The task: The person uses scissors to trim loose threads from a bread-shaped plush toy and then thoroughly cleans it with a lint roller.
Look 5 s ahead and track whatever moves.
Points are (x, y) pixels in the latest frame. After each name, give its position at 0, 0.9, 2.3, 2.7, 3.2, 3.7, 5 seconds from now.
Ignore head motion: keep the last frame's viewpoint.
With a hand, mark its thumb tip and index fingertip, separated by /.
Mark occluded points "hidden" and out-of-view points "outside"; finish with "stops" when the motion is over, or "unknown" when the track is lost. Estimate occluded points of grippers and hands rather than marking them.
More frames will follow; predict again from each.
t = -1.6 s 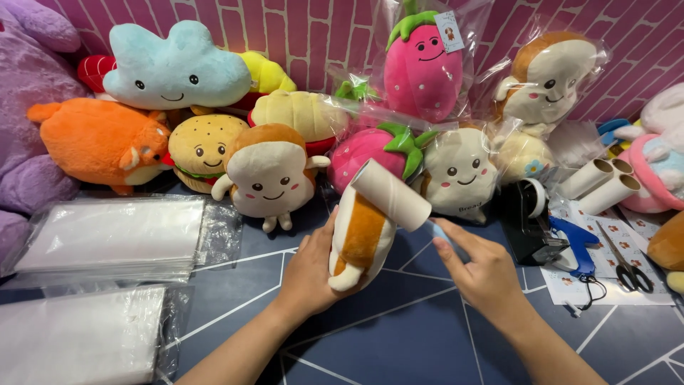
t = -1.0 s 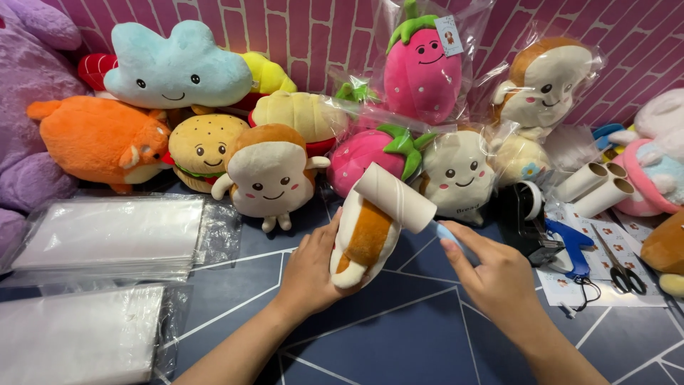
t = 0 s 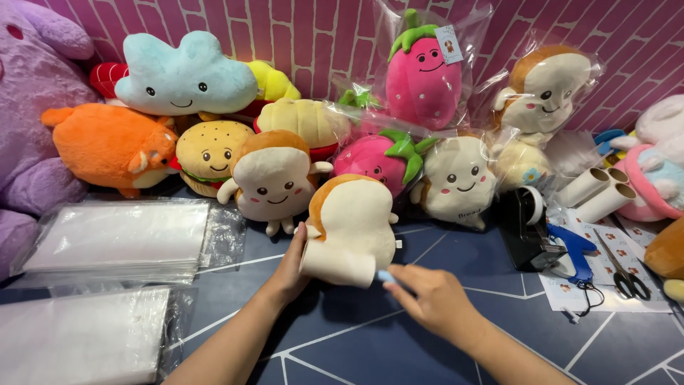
bread-shaped plush toy: (351, 225) (344, 228) (331, 223) (332, 227) (337, 227) (344, 234) (345, 232)
lint roller with blue handle: (340, 264) (356, 273) (337, 294) (373, 238) (357, 276) (382, 225) (430, 246)
left hand: (303, 222)/(331, 211) (298, 219)/(328, 216) (286, 216)/(312, 213) (285, 216)/(320, 210) (293, 214)/(322, 208) (303, 226)/(321, 222) (282, 224)/(321, 213)
right hand: (388, 288)/(386, 271) (401, 289)/(398, 276) (381, 301)/(387, 293) (408, 274)/(405, 261) (402, 290)/(406, 272) (421, 269)/(417, 255) (423, 277)/(433, 270)

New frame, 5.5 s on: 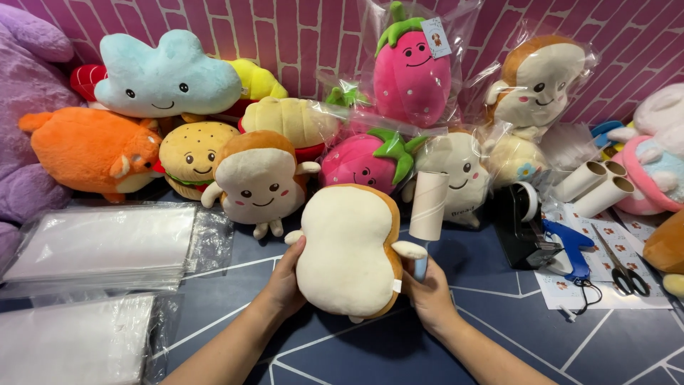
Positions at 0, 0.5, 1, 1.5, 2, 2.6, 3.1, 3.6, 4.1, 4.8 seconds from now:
bread-shaped plush toy: (348, 251) (366, 279) (364, 249) (350, 241) (346, 236) (351, 238) (349, 239) (350, 240) (345, 236) (339, 233)
lint roller with blue handle: (429, 209) (435, 243) (416, 237) (404, 218) (333, 280) (331, 265) (380, 215) (354, 288) (355, 282) (372, 263)
left hand: (302, 239)/(331, 231) (332, 251)/(332, 259) (357, 286)/(354, 237) (306, 228)/(323, 222) (290, 223)/(322, 215) (277, 223)/(323, 221) (298, 230)/(325, 212) (313, 236)/(323, 230) (310, 234)/(318, 231) (303, 227)/(320, 221)
right hand: (396, 267)/(396, 247) (391, 316)/(409, 298) (386, 284)/(407, 266) (425, 255)/(427, 241) (386, 298)/(377, 283) (388, 299)/(370, 278) (418, 255)/(418, 239) (394, 299)/(397, 292) (391, 292)/(415, 301) (406, 279)/(418, 289)

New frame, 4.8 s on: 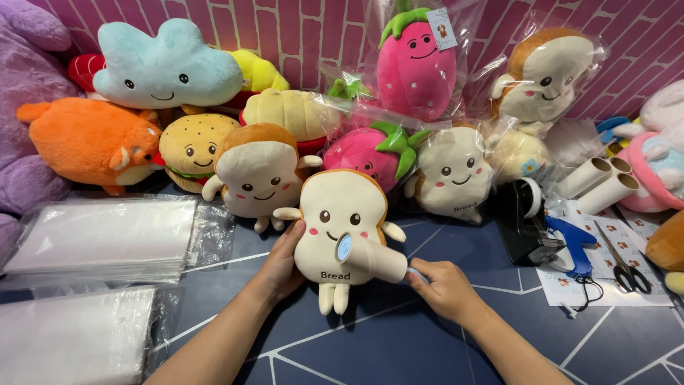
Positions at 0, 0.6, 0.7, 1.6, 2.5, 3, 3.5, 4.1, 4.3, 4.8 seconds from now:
lint roller with blue handle: (373, 258) (390, 224) (402, 201) (343, 244) (378, 195) (321, 290) (318, 280) (316, 252) (318, 291) (344, 254)
left hand: (304, 221)/(321, 216) (314, 227)/(323, 219) (314, 227)/(322, 217) (313, 228)/(312, 200) (301, 224)/(311, 199) (266, 210)/(314, 201) (260, 205)/(313, 209) (258, 206)/(313, 200) (257, 205)/(316, 199) (306, 222)/(319, 214)
right hand: (407, 274)/(419, 284) (432, 257)/(429, 239) (436, 250)/(434, 234) (399, 282)/(383, 263) (420, 247)/(418, 223) (380, 305)/(365, 291) (374, 300)/(360, 284) (371, 283)/(358, 262) (371, 309)/(358, 295) (387, 272)/(395, 270)

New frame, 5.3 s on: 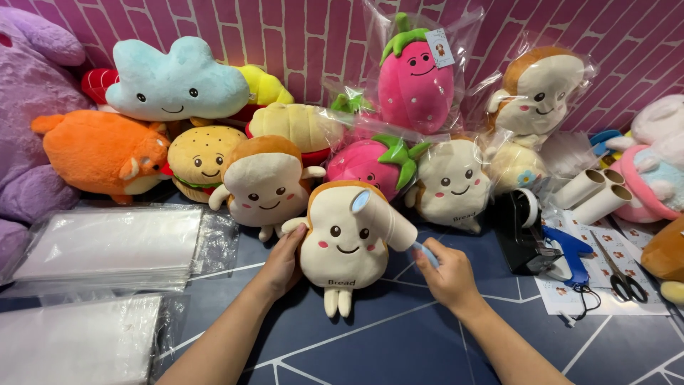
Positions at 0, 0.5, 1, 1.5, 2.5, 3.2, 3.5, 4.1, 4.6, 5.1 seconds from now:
bread-shaped plush toy: (344, 236) (339, 232) (334, 229) (327, 227) (322, 233) (320, 234) (318, 234) (314, 251) (341, 283) (332, 256)
lint roller with blue handle: (385, 220) (340, 303) (353, 268) (381, 270) (369, 281) (338, 315) (379, 282) (358, 312) (400, 222) (367, 281)
left hand: (305, 224)/(325, 222) (297, 221)/(316, 216) (293, 219)/(313, 216) (291, 219)/(308, 214) (292, 221)/(304, 222) (293, 221)/(300, 226) (292, 222)/(296, 228) (292, 221)/(293, 231) (306, 233)/(320, 249) (298, 223)/(313, 224)
right hand: (417, 254)/(426, 266) (381, 303)/(407, 297) (391, 282)/(413, 286) (413, 282)/(423, 288) (406, 290)/(416, 291) (380, 312)/(405, 303) (415, 289)/(423, 287) (396, 308)/(418, 299) (428, 250)/(421, 261) (404, 289)/(417, 290)

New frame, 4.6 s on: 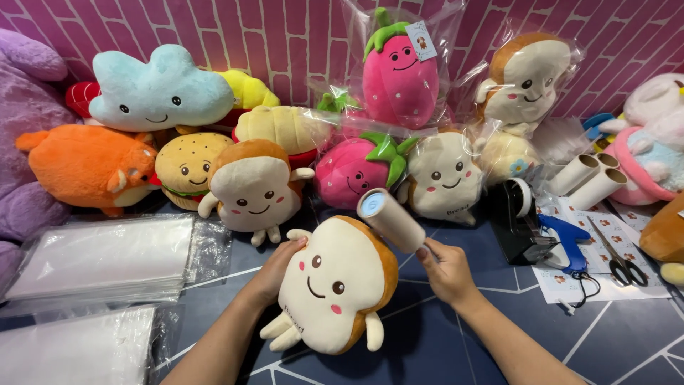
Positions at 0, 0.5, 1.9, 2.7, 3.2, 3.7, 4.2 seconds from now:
bread-shaped plush toy: (337, 284) (326, 257) (338, 236) stops
lint roller with blue handle: (391, 220) (361, 281) (330, 279) (324, 303) (335, 292) (334, 317) (338, 307)
left hand: (299, 236)/(314, 252) (289, 227)/(306, 227) (286, 227)/(308, 209) (305, 234)/(319, 226) (304, 232)/(317, 226) (303, 232)/(312, 226) (302, 230)/(311, 226)
right hand: (420, 247)/(415, 258) (397, 288)/(412, 287) (381, 294)/(377, 269) (384, 316)/(366, 304) (383, 296)/(380, 286) (382, 312)/(382, 309) (384, 308)/(388, 306)

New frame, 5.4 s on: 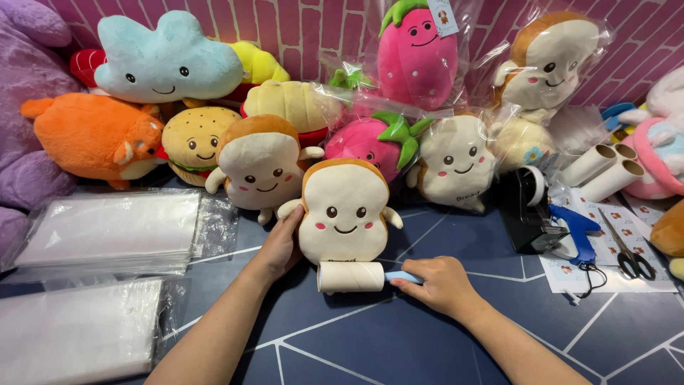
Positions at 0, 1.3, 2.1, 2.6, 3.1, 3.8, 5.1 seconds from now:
lint roller with blue handle: (352, 277) (345, 209) (321, 236) (333, 281) (383, 192) (372, 242) (361, 190)
left hand: (303, 201)/(319, 201) (265, 197)/(319, 195) (254, 196)/(313, 187) (271, 200)/(315, 203) (298, 200)/(321, 203) (297, 197)/(319, 203) (278, 197)/(319, 196)
right hand: (393, 277)/(412, 280) (394, 249)/(382, 227) (384, 261)/(371, 240) (381, 284)/(384, 272) (418, 224)/(418, 225) (407, 256)/(417, 254) (402, 231)/(415, 234)

